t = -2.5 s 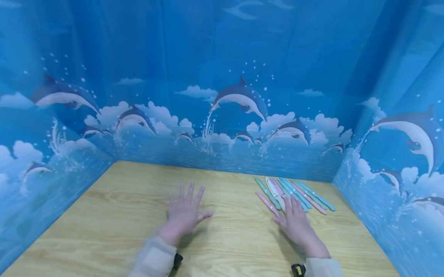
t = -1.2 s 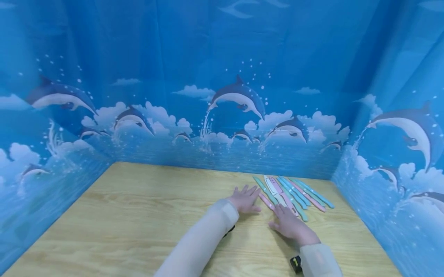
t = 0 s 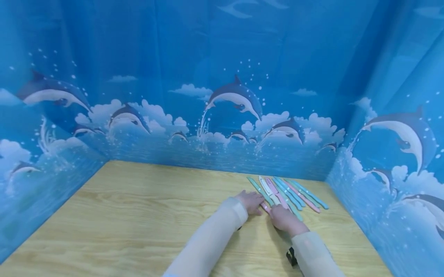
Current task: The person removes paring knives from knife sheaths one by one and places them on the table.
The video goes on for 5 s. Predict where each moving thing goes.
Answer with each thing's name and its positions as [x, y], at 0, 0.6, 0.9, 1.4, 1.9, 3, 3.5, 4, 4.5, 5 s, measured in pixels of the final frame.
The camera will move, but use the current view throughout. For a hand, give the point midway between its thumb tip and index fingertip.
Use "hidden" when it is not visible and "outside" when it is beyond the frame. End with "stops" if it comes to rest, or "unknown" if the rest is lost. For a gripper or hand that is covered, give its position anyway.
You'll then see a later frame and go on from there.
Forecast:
pink-handled paring knife: [267, 209] [269, 211] [264, 205] [250, 205] [239, 210] stops
pink knife sheath: [262, 205] [263, 208] [257, 205] [241, 204] [230, 210] stops
left hand: [262, 207] [259, 210] [255, 209] [243, 210] [234, 214] stops
right hand: [272, 215] [272, 213] [264, 208] [249, 209] [238, 212] [239, 213] stops

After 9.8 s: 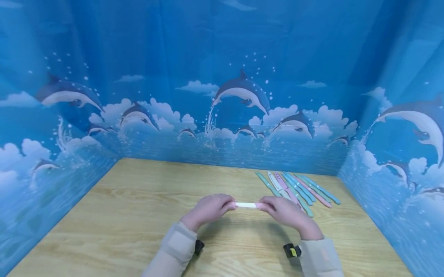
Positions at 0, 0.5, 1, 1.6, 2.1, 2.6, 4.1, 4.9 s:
pink-handled paring knife: [256, 205] [263, 200] [263, 187] [247, 178] [244, 182] [244, 184] stops
pink knife sheath: [232, 205] [228, 199] [223, 184] [226, 176] hidden hidden hidden hidden
left hand: [235, 207] [229, 201] [221, 186] [225, 177] [227, 183] [230, 185] stops
right hand: [257, 207] [264, 201] [266, 190] [248, 184] [245, 188] [243, 192] [271, 189] [272, 197]

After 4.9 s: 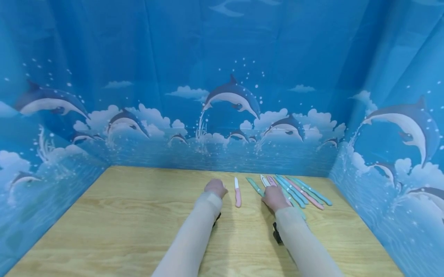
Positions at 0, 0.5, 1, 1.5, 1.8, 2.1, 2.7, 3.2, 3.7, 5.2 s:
green-handled paring knife: [262, 193] [259, 194] [261, 186] [262, 189] [256, 192] [247, 201] [240, 214] [240, 216] stops
green knife sheath: [253, 183] [251, 185] [254, 179] [252, 182] [245, 185] [233, 195] [229, 211] [230, 215] [230, 217] [230, 219]
left hand: [223, 192] [224, 192] [224, 191] [219, 175] [225, 176] [228, 188] [234, 208] [229, 221] stops
right hand: [265, 200] [263, 202] [263, 194] [263, 194] [258, 198] [248, 204] [237, 213] [236, 218] [237, 219] [238, 222]

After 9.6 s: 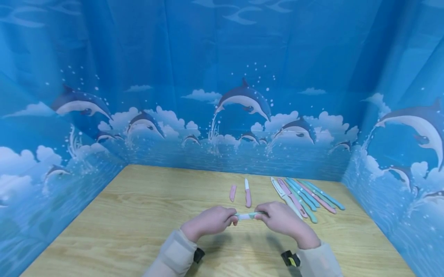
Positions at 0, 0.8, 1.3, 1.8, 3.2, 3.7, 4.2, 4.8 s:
green-handled paring knife: [254, 215] [254, 215] [255, 215] [256, 215] [256, 215] [257, 215] [258, 215] [267, 204]
green knife sheath: [236, 215] [236, 216] [236, 216] [235, 216] [235, 216] [235, 216] [235, 216] [221, 204]
left hand: [236, 221] [235, 222] [236, 221] [235, 222] [236, 222] [235, 222] [235, 221] [222, 209]
right hand: [255, 219] [255, 218] [256, 218] [256, 218] [258, 218] [259, 218] [259, 217] [268, 206]

